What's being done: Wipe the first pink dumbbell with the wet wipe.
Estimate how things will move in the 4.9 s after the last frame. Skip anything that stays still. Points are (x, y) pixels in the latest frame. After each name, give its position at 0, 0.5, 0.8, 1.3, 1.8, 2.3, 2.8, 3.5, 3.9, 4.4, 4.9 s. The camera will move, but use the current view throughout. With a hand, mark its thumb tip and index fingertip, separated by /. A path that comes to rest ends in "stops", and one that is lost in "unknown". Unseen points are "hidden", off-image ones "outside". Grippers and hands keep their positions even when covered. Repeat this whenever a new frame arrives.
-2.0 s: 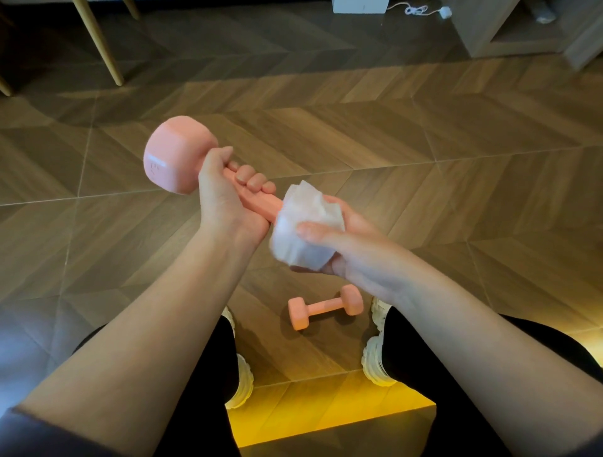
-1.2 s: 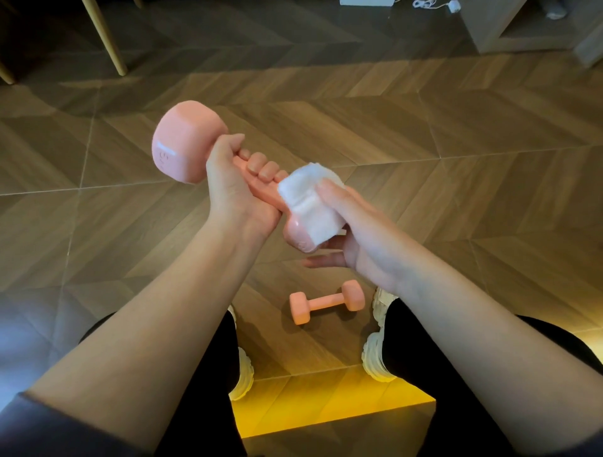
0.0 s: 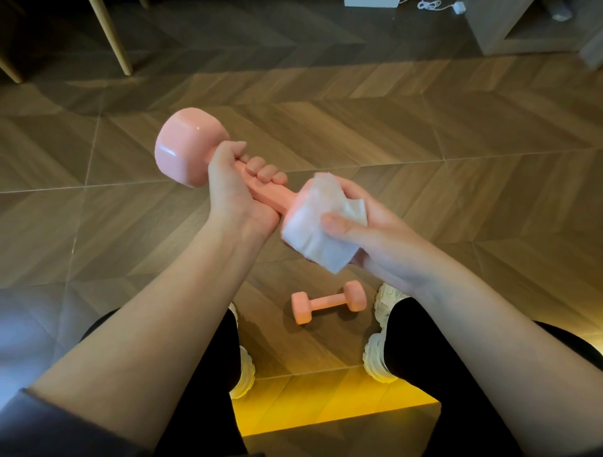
white wet wipe: (323, 221) (331, 214) (312, 215) (316, 213) (322, 212) (322, 212) (318, 214) (312, 223) (310, 223) (315, 226) (329, 211)
left hand: (252, 148)/(243, 164) (260, 138)/(256, 157) (246, 127)/(252, 157) (250, 131)/(255, 159) (247, 133)/(250, 158) (248, 137)/(249, 162) (255, 141)/(251, 157) (258, 146)/(252, 165) (256, 144)/(250, 163) (256, 145)/(250, 162) (261, 134)/(256, 158)
right hand: (319, 216)/(312, 180) (328, 195)/(308, 195) (307, 195)/(307, 184) (307, 193)/(311, 184) (316, 190)/(307, 181) (318, 195)/(296, 212) (310, 211)/(303, 189) (299, 205)/(305, 192) (296, 221)/(302, 187) (296, 239)/(302, 189) (325, 192)/(304, 201)

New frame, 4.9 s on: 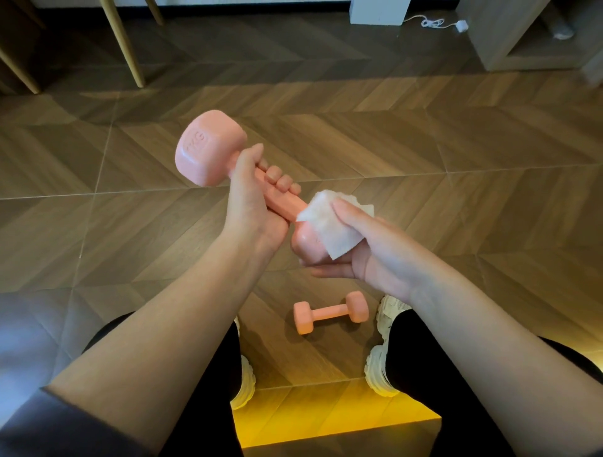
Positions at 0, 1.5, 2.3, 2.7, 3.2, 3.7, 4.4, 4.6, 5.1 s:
pink dumbbell: (270, 193) (264, 193) (258, 194) (258, 193) (252, 193) (262, 197) stops
white wet wipe: (334, 222) (321, 225) (316, 221) (321, 219) (317, 223) (315, 233) (330, 218) (335, 229) (327, 229)
left hand: (269, 148)/(264, 171) (264, 147)/(257, 169) (254, 151)/(248, 171) (254, 151)/(247, 170) (248, 152)/(241, 170) (262, 157)/(253, 173) (263, 152)/(254, 170) (259, 148)/(251, 168) (264, 148)/(256, 170)
right hand: (330, 205)/(309, 213) (313, 208)/(308, 207) (315, 215)/(297, 214) (318, 198)/(295, 210) (305, 217)/(297, 203) (302, 236)/(300, 209) (324, 196)/(303, 207) (325, 212)/(299, 210) (318, 210)/(303, 208)

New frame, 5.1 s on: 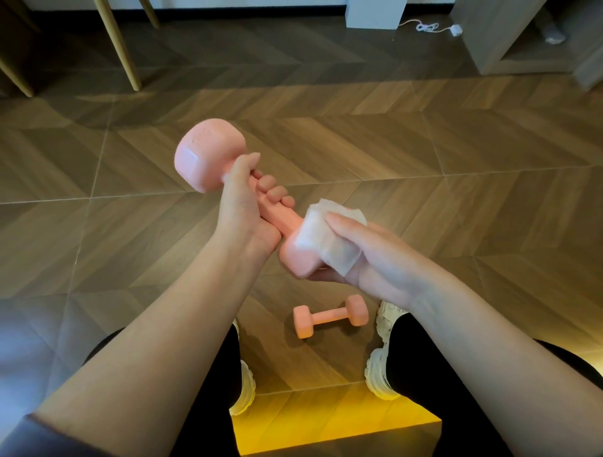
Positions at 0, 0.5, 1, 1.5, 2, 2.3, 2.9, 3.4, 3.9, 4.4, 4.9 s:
pink dumbbell: (264, 203) (273, 205) (271, 214) (277, 215) (278, 208) (273, 207) (276, 211) (274, 207) (275, 213) (273, 205) (280, 205)
white wet wipe: (330, 236) (318, 245) (304, 234) (314, 238) (316, 236) (310, 234) (312, 239) (310, 232) stops
left hand: (265, 154)/(258, 176) (283, 162)/(271, 179) (284, 172)/(271, 187) (296, 175)/(281, 188) (296, 174)/(287, 180) (295, 168)/(288, 179) (294, 173)/(289, 186) (294, 169)/(290, 179) (299, 183)/(289, 191) (294, 170)/(278, 182) (302, 165)/(285, 183)
right hand: (321, 217)/(305, 214) (317, 217)/(336, 195) (304, 287)/(297, 242) (300, 291)/(312, 254) (303, 281)/(317, 246) (291, 286)/(303, 246) (295, 287)/(306, 251) (295, 283)/(307, 249) (296, 285)/(309, 249) (288, 290)/(308, 251) (291, 286)/(300, 251)

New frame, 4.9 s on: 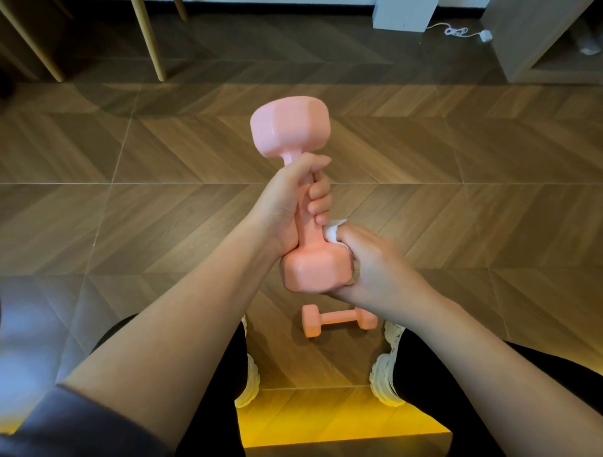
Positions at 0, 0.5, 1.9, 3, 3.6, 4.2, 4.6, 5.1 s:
left hand: (330, 164)/(313, 180) (329, 168)/(315, 179) (327, 165)/(317, 178) (325, 168)/(310, 181) (321, 170)/(313, 184) (325, 170)/(316, 183) (315, 168)/(303, 179) (324, 166)/(309, 178)
right hand: (311, 284)/(322, 249) (308, 287)/(321, 253) (324, 276)/(347, 245) (312, 286)/(334, 257) (318, 284)/(338, 248) (311, 292)/(335, 255) (307, 293)/(333, 253) (306, 297)/(337, 253)

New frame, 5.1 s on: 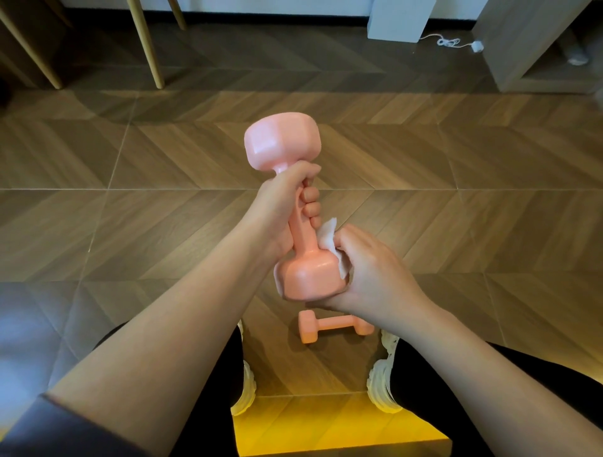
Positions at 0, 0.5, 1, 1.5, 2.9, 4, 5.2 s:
pink dumbbell: (299, 213) (300, 220) (299, 217) (308, 224) (387, 173) (400, 179) (414, 178)
white wet wipe: (331, 242) (329, 244) (330, 242) (344, 234) (375, 189) (406, 164) (428, 174)
left hand: (319, 172)/(304, 184) (324, 175)/(311, 190) (318, 176)/(311, 184) (323, 183)/(319, 193) (360, 203)/(364, 220) (358, 201)/(358, 206) (375, 222)/(347, 162)
right hand: (301, 302)/(331, 258) (313, 297)/(325, 268) (309, 300)/(313, 266) (336, 239)/(333, 255) (368, 190)/(355, 185) (431, 152)/(406, 141) (449, 158)/(424, 154)

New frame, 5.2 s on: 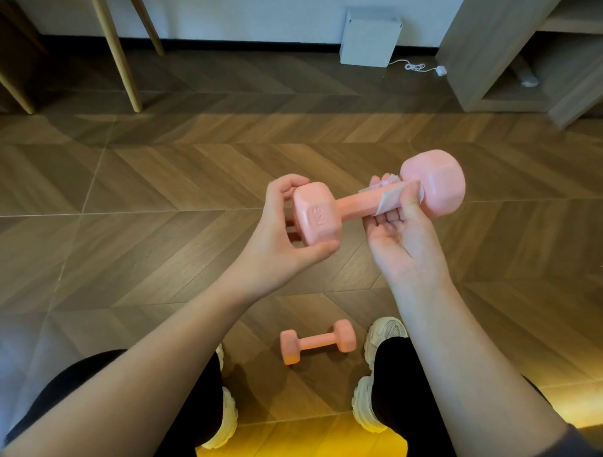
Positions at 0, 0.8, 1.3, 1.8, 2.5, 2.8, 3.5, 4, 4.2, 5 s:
pink dumbbell: (375, 200) (377, 201) (382, 199) (378, 187) (377, 191) (377, 185) (377, 186) (369, 178) (378, 184) (376, 193)
white wet wipe: (389, 195) (390, 197) (394, 195) (363, 198) (359, 202) (362, 198) (349, 189) (345, 188) (355, 191) (361, 198)
left hand: (339, 243)/(311, 187) (331, 217)/(315, 196) (343, 247)/(325, 182) (342, 237)/(320, 179) (337, 248)/(316, 178) (322, 193)/(336, 215) (322, 214)/(313, 188) (321, 201)/(323, 196) (342, 236)/(312, 185) (333, 211)/(309, 197)
right hand: (406, 180)/(384, 176) (404, 182)/(387, 180) (411, 180)/(392, 176) (349, 199)/(346, 190) (349, 197)/(342, 187) (351, 198)/(345, 183) (339, 203)/(338, 183) (330, 199)/(336, 182) (340, 197)/(344, 185) (341, 199)/(345, 194)

